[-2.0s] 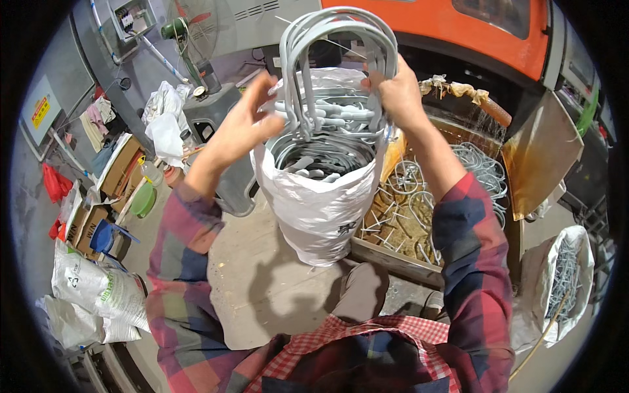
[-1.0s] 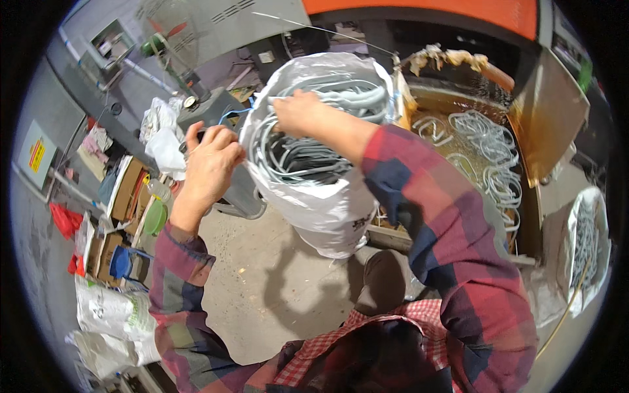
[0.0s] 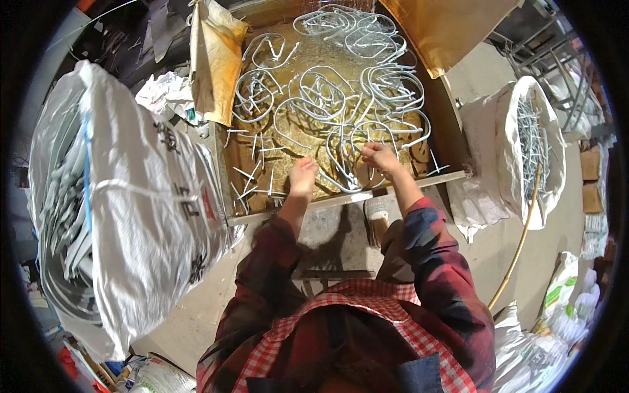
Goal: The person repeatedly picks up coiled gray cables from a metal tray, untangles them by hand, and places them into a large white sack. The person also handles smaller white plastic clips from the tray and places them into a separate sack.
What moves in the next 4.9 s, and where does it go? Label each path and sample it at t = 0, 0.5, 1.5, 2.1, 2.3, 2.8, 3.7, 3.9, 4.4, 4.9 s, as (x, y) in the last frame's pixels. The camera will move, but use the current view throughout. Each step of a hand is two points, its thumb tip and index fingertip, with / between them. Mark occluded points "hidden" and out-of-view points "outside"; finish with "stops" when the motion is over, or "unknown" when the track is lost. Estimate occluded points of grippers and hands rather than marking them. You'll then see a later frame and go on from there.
bundle of gray curved plastic handles: (307, 120) (304, 119) (308, 124) (283, 133) (284, 133) (245, 144) (298, 143) (281, 138) (329, 173) (327, 175)
left hand: (317, 164)/(312, 159) (284, 120)/(259, 114) (308, 134)/(299, 124) (254, 147)/(254, 136) (244, 155)/(251, 140) (260, 134)/(255, 132) (295, 160)/(294, 148) (279, 156)/(278, 141) (323, 234)/(338, 205) (272, 173)/(322, 153)
right hand: (361, 147)/(362, 147) (344, 143)/(359, 139) (355, 126)/(349, 131) (361, 127)/(360, 123) (349, 134)/(350, 126) (391, 123)/(400, 124) (372, 136)/(365, 121) (370, 162)/(372, 127) (347, 157)/(327, 122) (347, 156)/(340, 139)

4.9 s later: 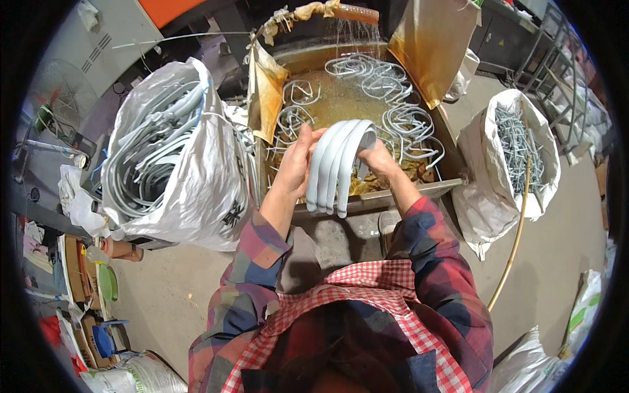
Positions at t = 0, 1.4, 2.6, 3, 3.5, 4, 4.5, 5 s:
bundle of gray curved plastic handles: (337, 159) (178, 132) (165, 144) (165, 144) hidden hidden hidden hidden
bundle of gray curved plastic handles: hidden (377, 153) (377, 153) (377, 153) (377, 153) (373, 161) (360, 149) (357, 146)
left hand: (301, 124)/(330, 130) (143, 133)/(148, 110) (121, 126)/(105, 78) (334, 180)/(331, 172) (356, 147)/(347, 136) (353, 157)/(348, 147) (337, 157)/(335, 154) (334, 154)/(331, 150)
right hand: (351, 148)/(348, 138) (202, 184)/(194, 181) (260, 183)/(254, 167) (358, 180)/(360, 174) (400, 165)/(402, 171) (387, 165)/(384, 173) (385, 154)/(385, 147) (387, 137)/(387, 141)

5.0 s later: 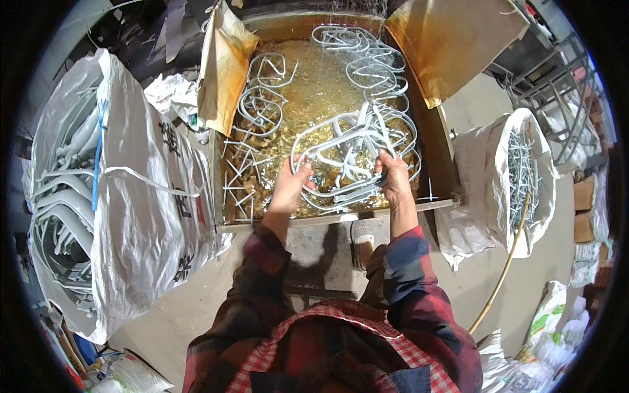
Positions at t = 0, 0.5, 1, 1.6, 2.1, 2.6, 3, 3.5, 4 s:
bundle of gray curved plastic handles: (342, 162) (275, 158) (304, 157) (277, 155) (269, 161) (298, 162) (276, 167) (288, 161) (295, 170)
left hand: (309, 166)/(305, 158) (313, 173)/(306, 164) (316, 187)/(313, 164) (275, 171)/(271, 160) (266, 161)/(274, 159) (304, 174)/(308, 168) (281, 163)/(282, 160) (270, 180)/(279, 166) (293, 209)/(296, 192)
right hand: (380, 149)/(378, 153) (360, 156)/(365, 153) (327, 164)/(315, 163) (365, 160)/(360, 162) (350, 151)/(356, 147) (309, 183)/(316, 171) (332, 173)/(338, 172) (320, 167)/(352, 135) (354, 192)/(352, 191)

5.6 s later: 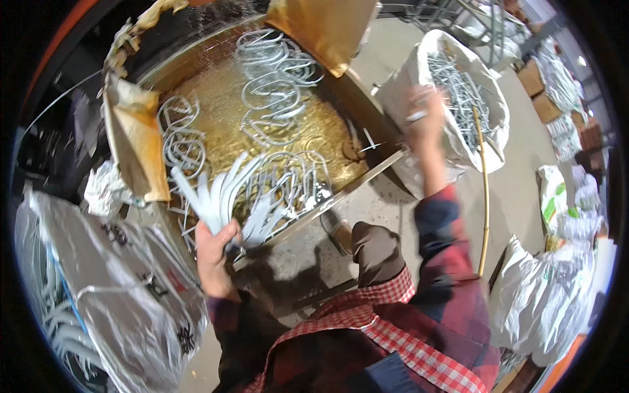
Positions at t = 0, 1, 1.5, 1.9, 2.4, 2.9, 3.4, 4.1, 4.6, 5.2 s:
bundle of gray curved plastic handles: (224, 199) (268, 200) (262, 198) (263, 196) (261, 191) (251, 204) (279, 245) (278, 206) (275, 196) (265, 202)
left hand: (234, 225)/(230, 211) (283, 216)/(286, 206) (280, 217)/(281, 205) (279, 218)/(281, 207) (280, 227)/(281, 219) (281, 236)/(268, 233) (253, 232)/(277, 227) (236, 200)/(250, 192) (261, 215)/(246, 200) (267, 254)/(259, 238)
right hand: (421, 91)/(417, 92) (322, 140)/(299, 165) (321, 141)/(301, 168) (321, 142)/(303, 170) (308, 142)/(281, 156) (288, 200)/(272, 164) (278, 236)/(250, 206) (286, 185)/(284, 170) (284, 190)/(287, 182) (301, 235)/(302, 180)

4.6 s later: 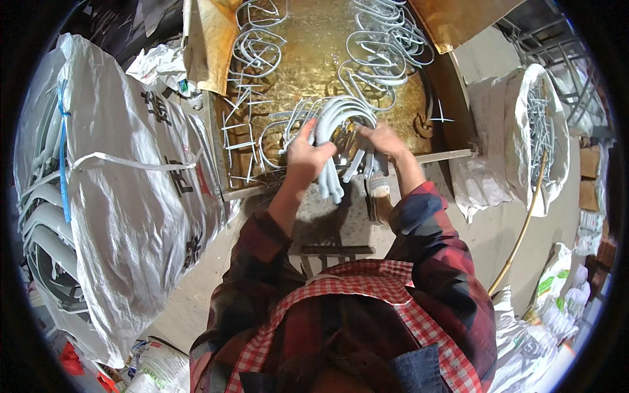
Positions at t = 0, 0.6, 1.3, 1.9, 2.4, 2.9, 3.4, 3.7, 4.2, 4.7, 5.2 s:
bundle of gray curved plastic handles: (339, 133) (341, 133) hidden (34, 154) (39, 128) stops
bundle of gray curved plastic handles: (287, 133) (287, 133) (287, 133) (287, 133) (287, 133) (287, 133) (287, 133) (309, 130) (332, 99) (307, 111) (301, 111)
left hand: (328, 144)/(314, 123) (334, 186)/(326, 167) unknown
right hand: (356, 130)/(359, 124) (379, 181)/(399, 128) unknown

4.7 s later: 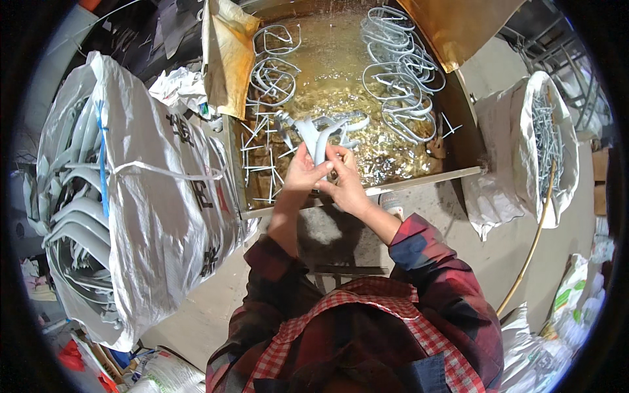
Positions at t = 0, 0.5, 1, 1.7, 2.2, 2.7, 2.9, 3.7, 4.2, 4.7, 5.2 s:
bundle of gray curved plastic handles: (316, 136) (309, 136) (317, 141) (274, 145) (331, 133) (290, 147) (292, 149) (317, 141) (325, 161) (333, 157) (323, 158)
small white cross-shaped plastic piece: hidden hidden hidden hidden hidden hidden hidden hidden hidden (357, 162) (582, 167)
left hand: (332, 163)/(323, 140) (290, 152)/(283, 138) (270, 144)/(281, 137) (258, 147)/(258, 143) (357, 158)/(354, 145) (276, 140)/(287, 138) (296, 142)/(303, 143) (278, 162)/(294, 138) (309, 188)/(320, 172) (286, 182)/(319, 153) (319, 187)/(320, 162)
right hand: (317, 185)/(325, 145) (373, 134)/(374, 135) (370, 138)/(387, 131) (421, 128)/(434, 120) (346, 150)/(359, 119) (414, 117)/(416, 123) (417, 128)/(415, 130) (359, 135)/(363, 115) (377, 167)/(375, 162) (347, 150)/(345, 145) (566, 145)/(573, 140)

